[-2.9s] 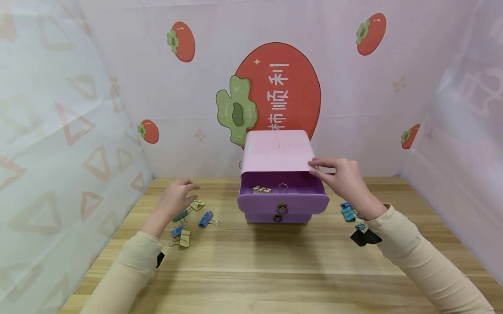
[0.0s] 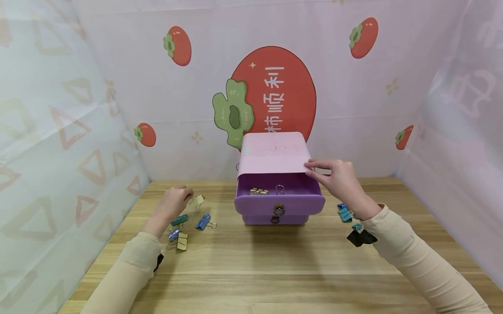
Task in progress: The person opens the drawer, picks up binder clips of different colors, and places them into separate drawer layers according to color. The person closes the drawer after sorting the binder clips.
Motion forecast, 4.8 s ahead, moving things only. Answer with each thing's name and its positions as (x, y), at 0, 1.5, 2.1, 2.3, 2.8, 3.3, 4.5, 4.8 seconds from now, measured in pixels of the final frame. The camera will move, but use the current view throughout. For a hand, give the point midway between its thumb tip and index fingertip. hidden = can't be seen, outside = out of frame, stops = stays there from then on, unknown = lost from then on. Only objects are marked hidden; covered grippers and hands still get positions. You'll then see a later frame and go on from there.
yellow binder clip: (197, 201) (220, 173) (233, 171) (240, 173) (250, 178) (257, 183) (260, 189) (264, 188)
left hand: (188, 196) (208, 167) (221, 165) (228, 166) (240, 171) (249, 174) (255, 179) (258, 182)

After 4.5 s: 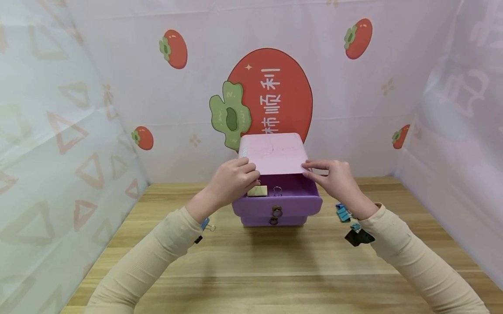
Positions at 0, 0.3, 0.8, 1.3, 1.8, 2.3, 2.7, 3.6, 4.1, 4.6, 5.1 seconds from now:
left hand: (252, 180) (255, 184) (256, 180) (229, 175) (207, 191) (188, 207) (175, 222) (170, 241) (170, 249) (167, 244) (172, 238)

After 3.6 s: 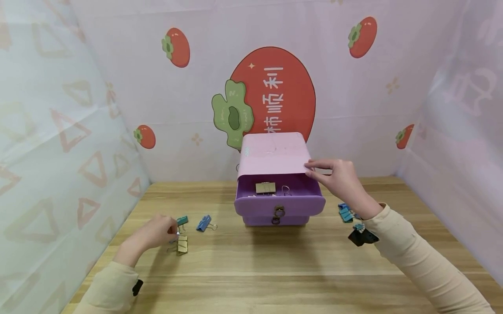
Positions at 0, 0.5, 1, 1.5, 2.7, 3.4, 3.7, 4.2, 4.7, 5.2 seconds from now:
yellow binder clip: (182, 244) (183, 245) (181, 242) (181, 242) (202, 201) (215, 181) (226, 179) (246, 182) (253, 188) (254, 191)
left hand: (172, 240) (172, 247) (169, 243) (174, 237) (193, 203) (205, 188) (215, 184) (232, 185) (244, 184) (249, 186)

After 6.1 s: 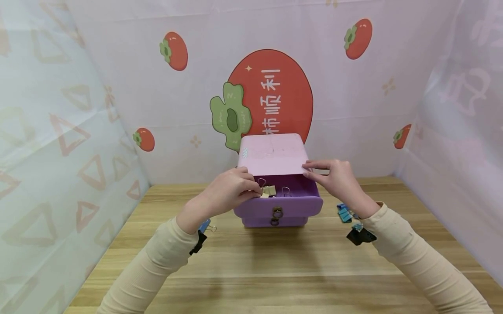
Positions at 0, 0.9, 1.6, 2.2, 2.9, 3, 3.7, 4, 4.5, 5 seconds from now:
yellow binder clip: (263, 194) (260, 193) (260, 193) (256, 195) (253, 190) (253, 190) (253, 190) (253, 190) (253, 190) hidden
purple drawer with ring pull: (277, 205) (277, 205) (277, 205) (277, 205) (277, 205) (277, 205) (277, 203) (277, 198) (276, 193) (275, 190)
left hand: (255, 196) (252, 188) (254, 187) (252, 191) (258, 215) (259, 219) (257, 217) (256, 213) (256, 211) (254, 209)

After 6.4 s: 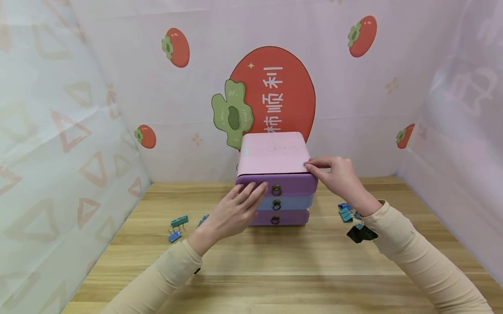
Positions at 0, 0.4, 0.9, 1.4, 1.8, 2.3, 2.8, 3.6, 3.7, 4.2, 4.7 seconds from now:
left hand: (257, 202) (259, 202) (260, 202) (260, 203) (260, 202) (260, 203) (259, 203) (244, 183) (242, 183) (220, 181) (207, 195)

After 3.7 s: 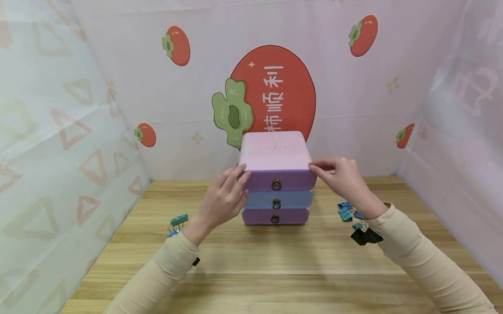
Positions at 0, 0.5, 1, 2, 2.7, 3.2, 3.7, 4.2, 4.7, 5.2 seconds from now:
light blue drawer with ring pull: (277, 200) (277, 200) (277, 200) (277, 200) (277, 200) (277, 200) (277, 199) (276, 199) (277, 202) (279, 210)
left hand: (242, 182) (221, 180) (207, 193) (246, 200) (271, 211) (273, 208) (273, 206) (274, 208) (276, 210) (278, 221)

